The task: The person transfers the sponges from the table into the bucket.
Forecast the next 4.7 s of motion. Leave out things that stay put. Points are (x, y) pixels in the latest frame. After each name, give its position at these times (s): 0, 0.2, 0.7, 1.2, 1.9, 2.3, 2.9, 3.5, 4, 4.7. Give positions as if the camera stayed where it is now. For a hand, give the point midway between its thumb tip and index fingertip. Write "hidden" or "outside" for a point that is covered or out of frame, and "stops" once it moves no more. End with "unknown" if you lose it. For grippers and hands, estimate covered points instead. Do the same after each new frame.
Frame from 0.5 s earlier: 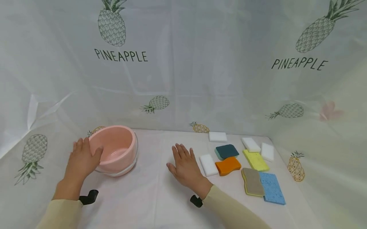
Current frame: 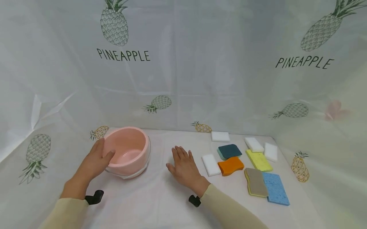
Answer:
pink plastic bucket: (126, 152) (137, 154) (159, 162) (180, 167) stops
gray and yellow sponge: (256, 183) (256, 183) (256, 183) (256, 183) (256, 183) (256, 183) (256, 183) (256, 183) (251, 177) (251, 176)
left hand: (105, 145) (117, 146) (143, 152) (165, 155) (161, 156) (160, 156) unknown
right hand: (170, 158) (176, 153) (192, 146) (196, 152) (199, 155) (199, 155) (213, 158) (255, 177) (259, 188) (260, 188)

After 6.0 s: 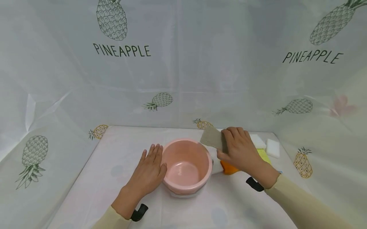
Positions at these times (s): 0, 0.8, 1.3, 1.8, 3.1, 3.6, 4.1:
gray and yellow sponge: (214, 139) (182, 154) (182, 158) (182, 161) (183, 176) stops
right hand: (224, 142) (187, 157) (187, 160) (185, 163) (205, 146) (238, 148) (242, 148)

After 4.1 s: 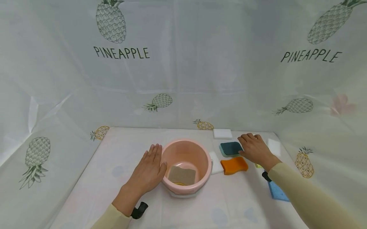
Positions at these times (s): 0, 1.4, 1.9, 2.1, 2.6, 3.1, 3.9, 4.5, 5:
dark teal sponge: (231, 149) (231, 144) (231, 140) (230, 138) (226, 134) (212, 132) (185, 155) (185, 159) (183, 169)
right hand: (242, 148) (237, 147) (237, 143) (237, 142) (233, 137) (218, 136) (188, 159) (188, 162) (188, 162)

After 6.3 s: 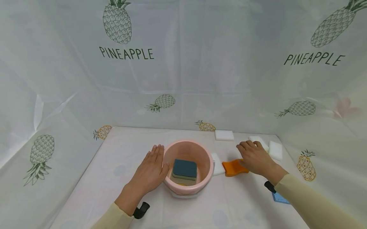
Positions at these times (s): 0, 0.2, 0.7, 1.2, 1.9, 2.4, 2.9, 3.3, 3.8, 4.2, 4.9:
orange sponge: (236, 167) (236, 167) (236, 167) (237, 167) (238, 155) (233, 146) (226, 139) (213, 133) (189, 149) (185, 156) (185, 161)
right hand: (241, 157) (242, 161) (243, 167) (243, 168) (246, 159) (243, 149) (236, 142) (224, 137) (197, 152) (193, 158) (192, 162)

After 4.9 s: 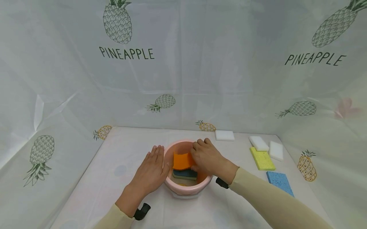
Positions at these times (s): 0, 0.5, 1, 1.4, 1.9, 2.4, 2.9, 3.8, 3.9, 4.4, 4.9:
white foam sponge: (218, 166) (218, 166) (218, 166) (218, 166) (218, 166) (218, 164) (223, 151) (198, 144) (193, 147) (187, 156) (186, 157)
right hand: (193, 162) (194, 157) (223, 147) (224, 163) (220, 174) (223, 172) (232, 157) (205, 147) (201, 149) (194, 158) (193, 160)

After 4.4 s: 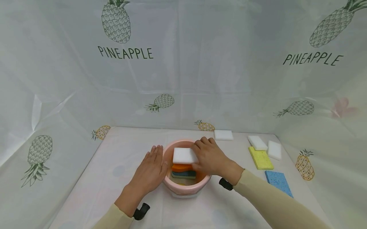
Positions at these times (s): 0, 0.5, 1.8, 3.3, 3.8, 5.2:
right hand: (193, 157) (192, 159) (204, 147) (257, 140) (264, 148) (263, 150)

